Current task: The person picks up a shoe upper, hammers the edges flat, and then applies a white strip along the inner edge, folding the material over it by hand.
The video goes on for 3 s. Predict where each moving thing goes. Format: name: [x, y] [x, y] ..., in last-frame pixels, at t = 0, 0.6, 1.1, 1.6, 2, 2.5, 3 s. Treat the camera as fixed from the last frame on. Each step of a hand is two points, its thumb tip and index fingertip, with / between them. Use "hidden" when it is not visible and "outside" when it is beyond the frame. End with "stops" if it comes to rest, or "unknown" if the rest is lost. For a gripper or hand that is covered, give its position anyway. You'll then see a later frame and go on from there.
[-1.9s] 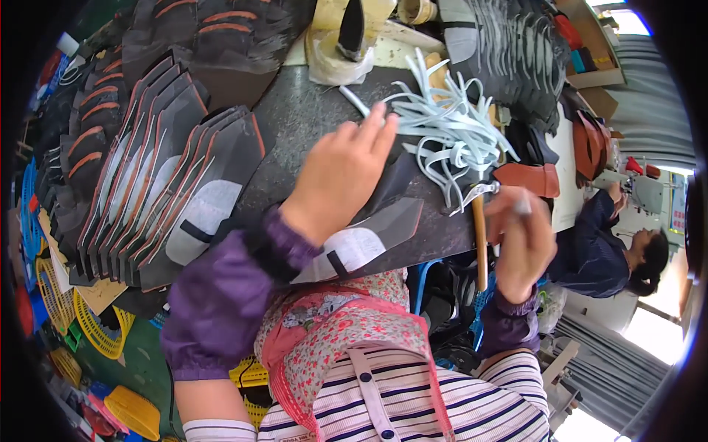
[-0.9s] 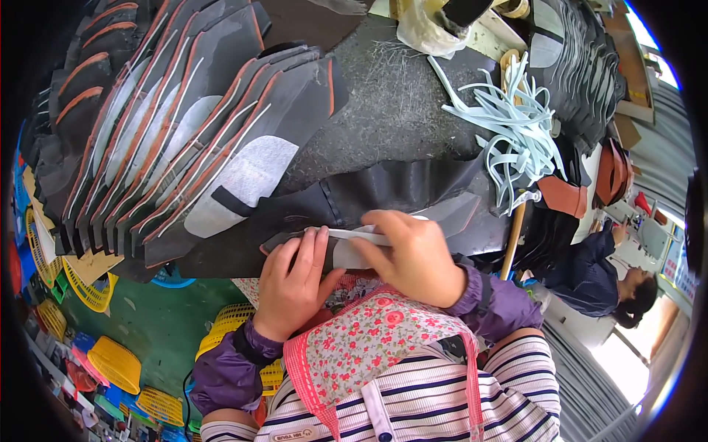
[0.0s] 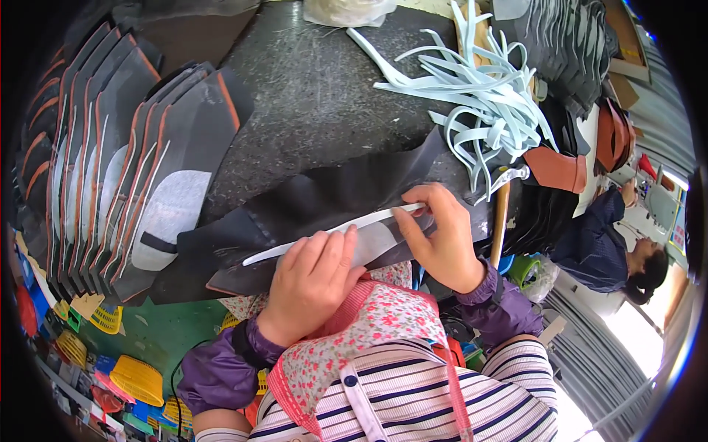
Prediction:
black and brown shoe upper: [326, 221] [330, 228] [320, 234] [325, 239] [340, 245] [325, 244] [313, 249]
white strip: [335, 230] [334, 229] [322, 234] [291, 261] [283, 264] [274, 268] [277, 258]
left hand: [357, 273]/[353, 231] [340, 274]/[345, 254] [407, 265]/[395, 215] [404, 263]/[392, 223] [369, 276]/[359, 249] [306, 296]/[305, 263] [259, 275]/[246, 268]
right hand: [394, 213]/[406, 203] [404, 197]/[416, 190] [409, 189]/[418, 179] [430, 249]/[429, 231] [426, 247]/[425, 235] [408, 262]/[397, 245] [343, 275]/[339, 228]

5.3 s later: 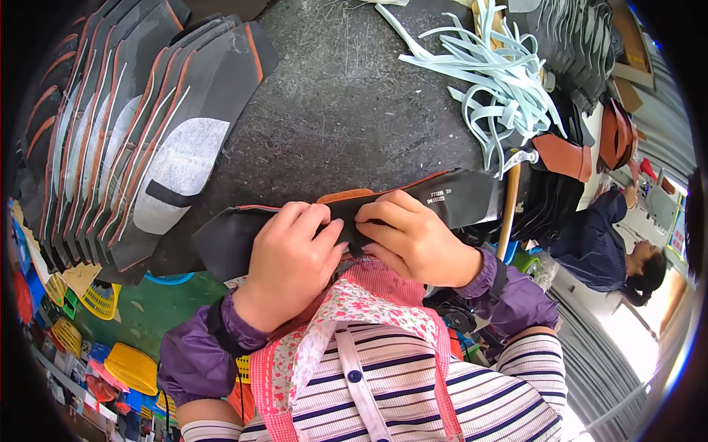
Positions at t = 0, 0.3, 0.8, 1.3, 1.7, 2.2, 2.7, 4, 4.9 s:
black and brown shoe upper: [345, 219] [343, 215] [344, 209] [571, 161] stops
black and brown shoe upper: [186, 160] [186, 160] [186, 160] [186, 160] [196, 142] [199, 195] [317, 267] [409, 195] [396, 206]
black and brown shoe upper: hidden hidden hidden hidden hidden hidden [177, 137] [173, 153] [173, 153]
hammer with wooden handle: [513, 182] [513, 182] [513, 182] [513, 182] [513, 182] [513, 182] [513, 182] [526, 202] [459, 195]
left hand: [337, 248]/[339, 223] [331, 248]/[338, 230] [329, 252]/[338, 240] [332, 222]/[341, 198] [206, 160]/[164, 133] [181, 190]/[165, 156] [164, 221]/[180, 167] [411, 176]/[426, 151] [386, 187]/[395, 171]
right hand: [378, 255]/[364, 225] [381, 260]/[359, 235] [371, 259]/[356, 234] [580, 180]/[592, 177] [525, 108]/[535, 99] [212, 190]/[206, 176] [383, 248]/[387, 230] [508, 197]/[510, 180] [442, 200]/[450, 176]

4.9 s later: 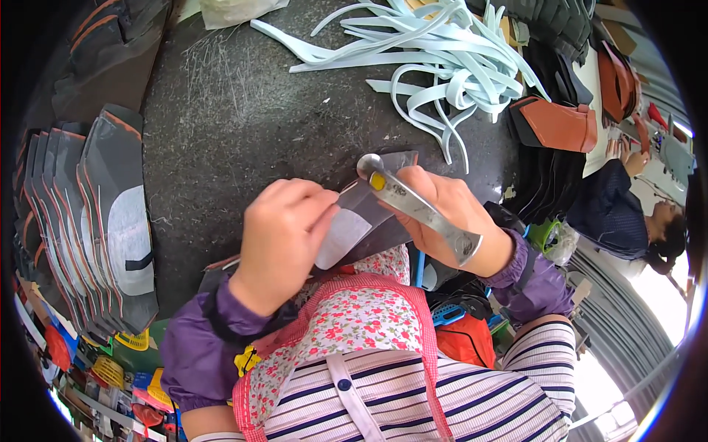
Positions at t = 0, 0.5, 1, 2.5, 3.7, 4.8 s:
black and brown shoe upper: [343, 230] [327, 238] [313, 252] [263, 274] [303, 258] [294, 272]
hammer with wooden handle: [415, 204] [392, 229] [367, 248] [279, 306] [442, 238] [481, 193]
left hand: [326, 213]/[331, 194] [314, 231]/[316, 214] [301, 247]/[300, 232] [233, 282]/[231, 272] [304, 279]/[278, 253] [302, 266]/[279, 214]
right hand: [395, 213]/[396, 186] [376, 232]/[379, 207] [357, 241]/[352, 217] [307, 292]/[283, 276] [436, 224]/[446, 202] [335, 70]/[329, 59]

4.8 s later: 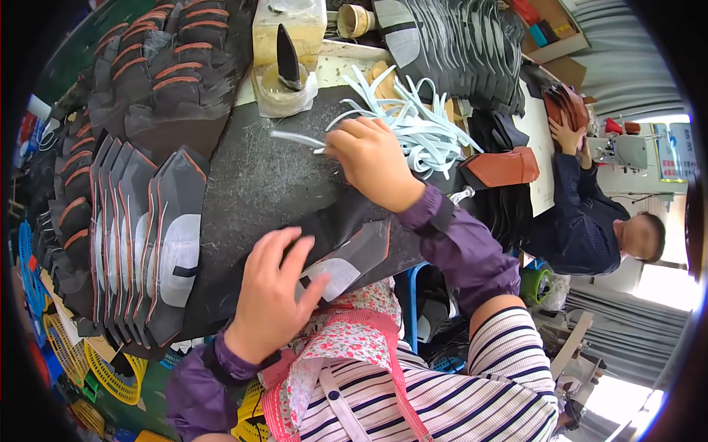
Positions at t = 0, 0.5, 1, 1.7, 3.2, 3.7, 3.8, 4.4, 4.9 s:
black and brown shoe upper: [321, 260] [328, 266] [328, 266] [328, 266] [281, 278] [297, 265] [299, 259] [309, 267] [297, 274]
white strip: [310, 141] [456, 148] [504, 148] [445, 219] [297, 283] [310, 275] [308, 275] [307, 278] [300, 279]
white strip: hidden [342, 131] [349, 164] [319, 160] stops
left hand: [319, 279]/[308, 235] [362, 147]/[343, 148] [301, 150]/[295, 118] [336, 224]/[357, 187] [293, 325]/[267, 298] [333, 304]/[318, 274] [328, 302]/[321, 270] [317, 318]/[315, 303] [376, 286]/[356, 247]
right hand: [337, 152]/[334, 145] [482, 139]/[475, 136] [545, 154]/[537, 146] [454, 203]/[434, 199] [328, 268]/[328, 258] [360, 253]/[361, 239] [361, 250]/[363, 238] [359, 243]/[367, 233] [357, 241]/[359, 230]

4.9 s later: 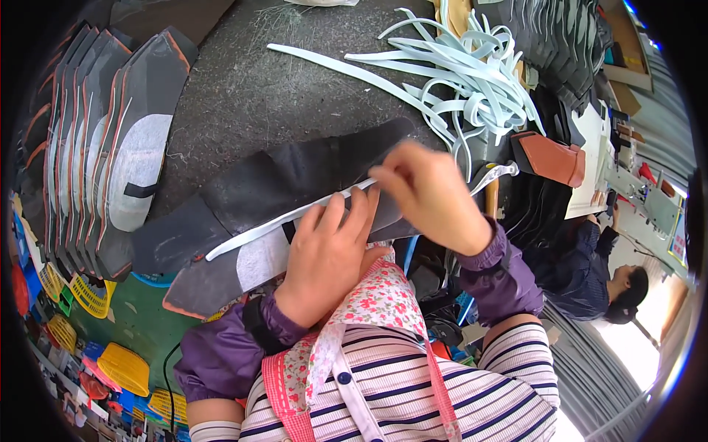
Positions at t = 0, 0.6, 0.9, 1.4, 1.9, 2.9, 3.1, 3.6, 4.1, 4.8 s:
black and brown shoe upper: [288, 215] [302, 226] [303, 238] [278, 231] [269, 238] [272, 252] [256, 241] [282, 232] stops
white strip: [290, 217] [241, 258] [231, 281] [227, 245] hidden hidden hidden hidden hidden hidden
left hand: [380, 246]/[371, 193] [369, 258]/[362, 227] [326, 268]/[328, 243] [260, 288]/[257, 254] [216, 256]/[199, 242] [206, 253]/[198, 229] [269, 283]/[257, 251] [294, 267]/[292, 243] [281, 275]/[280, 250] [285, 279]/[292, 254]
right hand: [375, 187]/[382, 174] [399, 240]/[405, 229] [397, 236]/[404, 227] [369, 255]/[357, 235] [291, 277]/[297, 260] [245, 280]/[241, 261] [292, 275]/[275, 249] [329, 271]/[313, 242] [323, 273]/[306, 244] [314, 275]/[303, 246]

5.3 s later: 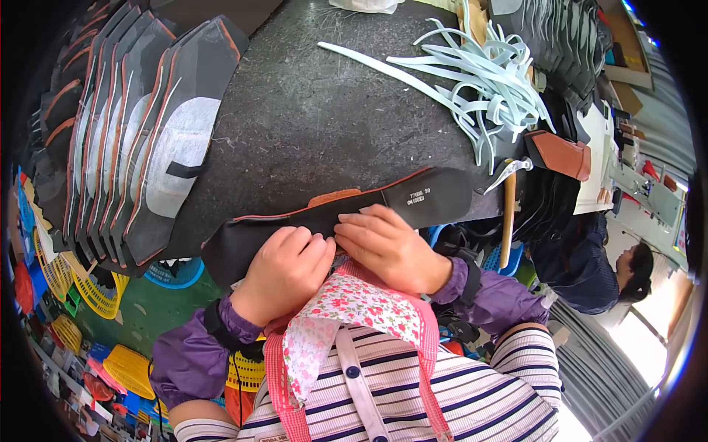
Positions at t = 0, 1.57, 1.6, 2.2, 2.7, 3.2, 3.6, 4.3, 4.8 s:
black and brown shoe upper: [561, 155] [561, 155] [561, 155] [558, 157] [581, 162] stops
black and brown shoe upper: [332, 219] [342, 215] [342, 213] [558, 154] [581, 160] stops
black and brown shoe upper: [183, 149] [183, 149] [183, 149] [183, 149] [199, 136] [194, 170] [218, 212] [241, 202] [290, 306]
black and brown shoe upper: hidden hidden hidden hidden hidden hidden hidden [188, 161] [191, 125]
left hand: [316, 260]/[327, 242] [329, 258]/[334, 245] [326, 258]/[332, 245] [277, 171]/[260, 141] [206, 144]/[175, 125] [168, 167]/[153, 127] [212, 182]/[211, 166] [171, 139]/[170, 112] [176, 149]/[172, 134]
right hand: [360, 265]/[342, 241] [359, 256]/[346, 235] [358, 257]/[345, 236] [582, 172]/[570, 172] [274, 137]/[242, 111] [194, 162]/[177, 147] [231, 212]/[228, 196] [273, 305]/[259, 287] [350, 353]/[336, 338]

